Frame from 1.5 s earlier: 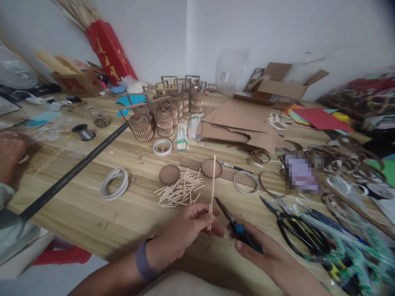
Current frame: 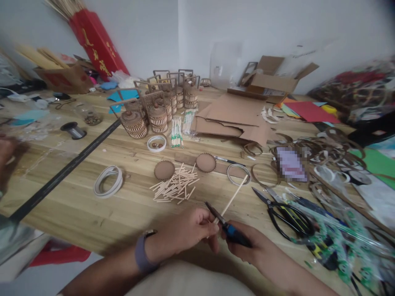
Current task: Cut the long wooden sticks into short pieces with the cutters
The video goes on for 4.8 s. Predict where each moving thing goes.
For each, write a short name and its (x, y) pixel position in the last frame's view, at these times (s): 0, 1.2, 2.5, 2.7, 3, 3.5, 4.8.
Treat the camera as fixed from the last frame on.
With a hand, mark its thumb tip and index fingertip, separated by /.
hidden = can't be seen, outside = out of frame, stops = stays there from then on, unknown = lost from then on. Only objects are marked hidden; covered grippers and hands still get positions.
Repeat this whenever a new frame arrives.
blue-handled cutting pliers: (228, 229) (228, 225) (221, 207) (234, 204) (227, 214) (223, 210) (229, 227)
long wooden stick: (231, 200) (233, 196) (245, 204) (244, 201) (242, 202) (221, 200) (225, 203)
small bunch of short wooden pieces: (215, 220) (214, 214) (208, 209) (207, 208) (211, 210) (207, 215) (211, 219)
left hand: (221, 226)/(225, 236) (218, 212)/(218, 228) (204, 210)/(206, 219) (211, 206)/(206, 218) (222, 208)/(216, 219) (221, 211)/(216, 220) (222, 218)/(219, 230)
right hand: (229, 247)/(222, 241) (230, 247)/(217, 232) (223, 210)/(222, 211) (225, 204)/(227, 211) (222, 216)/(219, 212) (215, 212)/(211, 197) (227, 246)/(220, 243)

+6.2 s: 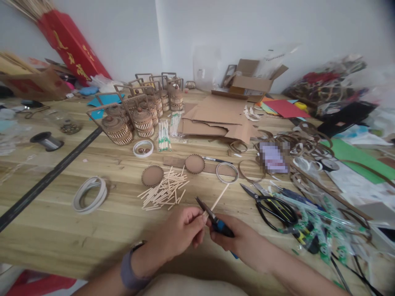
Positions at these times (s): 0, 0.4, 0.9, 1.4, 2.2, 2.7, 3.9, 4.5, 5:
blue-handled cutting pliers: (219, 225) (232, 219) (210, 203) (217, 205) (248, 192) (221, 199) (222, 224) stops
long wooden stick: (217, 201) (201, 189) (206, 204) (207, 206) (194, 197) (192, 185) (208, 207) (211, 211) (213, 212)
small bunch of short wooden pieces: (203, 217) (191, 204) (191, 202) (191, 201) (189, 206) (192, 195) (200, 218) stops
left hand: (210, 214)/(203, 235) (195, 202)/(194, 216) (184, 212)/(191, 214) (194, 201)/(194, 214) (200, 201)/(195, 209) (196, 190)/(196, 194) (212, 214)/(211, 230) (215, 216)/(212, 235) (215, 217)/(211, 235)
right hand: (210, 236)/(208, 235) (221, 221)/(219, 223) (206, 204)/(210, 204) (210, 204)/(210, 207) (237, 184)/(237, 181) (201, 207)/(215, 186) (218, 236)/(213, 236) (219, 243)/(213, 239) (221, 247)/(214, 240)

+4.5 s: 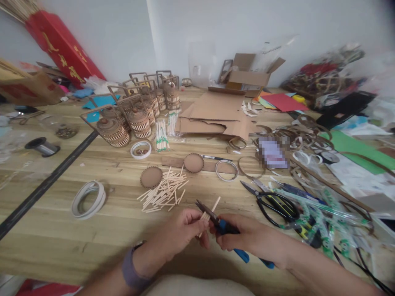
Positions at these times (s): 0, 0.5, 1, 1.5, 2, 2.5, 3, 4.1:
blue-handled cutting pliers: (221, 224) (222, 225) (221, 226) (219, 225) (219, 223) (220, 204) (210, 200) (222, 197)
long wooden stick: (211, 211) (213, 211) (213, 212) (211, 212) (212, 211) (202, 208) (202, 206) (204, 210)
small bunch of short wooden pieces: (202, 221) (203, 220) (204, 219) (202, 217) (203, 216) (196, 210) hidden (193, 209)
left hand: (215, 216)/(213, 235) (215, 217)/(212, 235) (214, 217)/(208, 237) (209, 215)/(206, 233) (209, 213)/(203, 233) (189, 210)/(193, 217) (185, 214)/(192, 218) (200, 208)/(192, 224)
right hand: (220, 242)/(214, 239) (222, 247)/(216, 239) (224, 246)/(217, 239) (217, 244)/(211, 237) (214, 237)/(211, 235) (217, 207)/(214, 200) (210, 204)/(211, 205) (209, 206)/(213, 202)

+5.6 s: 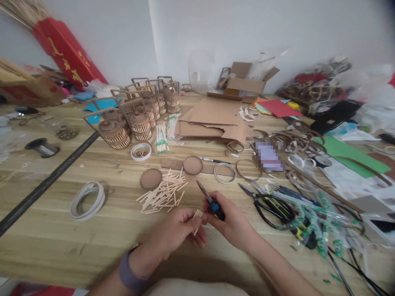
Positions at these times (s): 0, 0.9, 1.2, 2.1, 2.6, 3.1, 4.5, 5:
blue-handled cutting pliers: (214, 206) (213, 210) (225, 221) (219, 227) (219, 220) (228, 217) (223, 210) (228, 209)
small bunch of short wooden pieces: (197, 220) (195, 205) (199, 215) (202, 218) (202, 211) (177, 196) hidden hidden
left hand: (208, 215)/(203, 228) (204, 201)/(203, 210) (209, 210)/(207, 222) (214, 216)/(204, 235) (209, 209)/(205, 224) (179, 197)/(178, 203) (172, 148)/(167, 147) (173, 162)/(174, 171)
right hand: (202, 213)/(204, 208) (198, 222)/(204, 201) (219, 235)/(213, 230) (219, 242)/(213, 243) (204, 227)/(215, 234) (223, 220)/(216, 219) (218, 217)/(216, 202) unknown

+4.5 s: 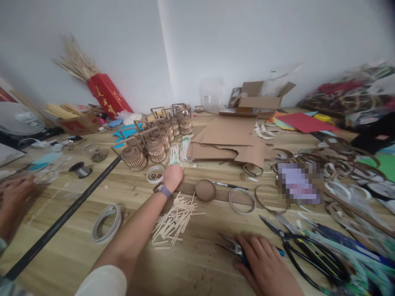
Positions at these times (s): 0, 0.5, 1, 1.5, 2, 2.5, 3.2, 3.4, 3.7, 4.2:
blue-handled cutting pliers: (242, 252) (247, 252) (254, 253) stops
clear and green chopstick wrapper: hidden (187, 170) (241, 266) (240, 263) outside hidden hidden hidden hidden hidden
wooden chopstick: hidden (187, 167) (246, 262) (258, 245) (236, 274) (156, 204) (213, 264) (221, 233) (231, 225) (214, 214)
wooden chopstick: hidden (186, 167) (245, 260) (256, 243) (235, 276) (156, 205) (212, 267) (210, 247) (214, 248) (214, 248)
left hand: (184, 171)/(180, 170) (183, 190)/(185, 198) (216, 287)/(213, 295) (227, 269)/(227, 293) (213, 230)/(216, 232) (149, 196)/(153, 196) (209, 214)/(207, 215) (197, 207)/(200, 204) (226, 260)/(226, 264) (225, 248)/(224, 261)

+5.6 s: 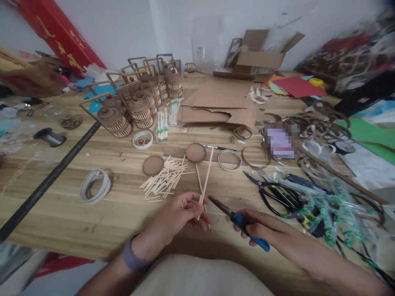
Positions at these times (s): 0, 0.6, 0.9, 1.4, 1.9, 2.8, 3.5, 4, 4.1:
blue-handled cutting pliers: (238, 219) (223, 217) (222, 215) (225, 215) (227, 216) (228, 216) (224, 205) (213, 192) (213, 191)
wooden chopstick: (206, 183) (216, 193) (217, 194) (219, 196) (220, 197) (221, 195) (224, 186) (231, 186) (231, 185)
short wooden piece: (199, 206) (204, 214) (205, 215) (208, 218) (208, 219) (209, 215) hidden hidden hidden
left hand: (210, 206)/(208, 205) (214, 216)/(216, 220) (216, 218)/(217, 225) (220, 217)/(222, 231) (221, 217)/(220, 232) (222, 211)/(218, 228) (198, 202)/(200, 214) (192, 201)/(199, 202) (192, 200)/(199, 203)
right hand: (248, 225)/(238, 231) (231, 226)/(225, 228) (232, 228)/(224, 228) (237, 241)/(224, 233) (237, 243)/(220, 231) (233, 240)/(221, 230) (221, 205)/(214, 198) (213, 193)/(213, 194) (213, 193)/(214, 193)

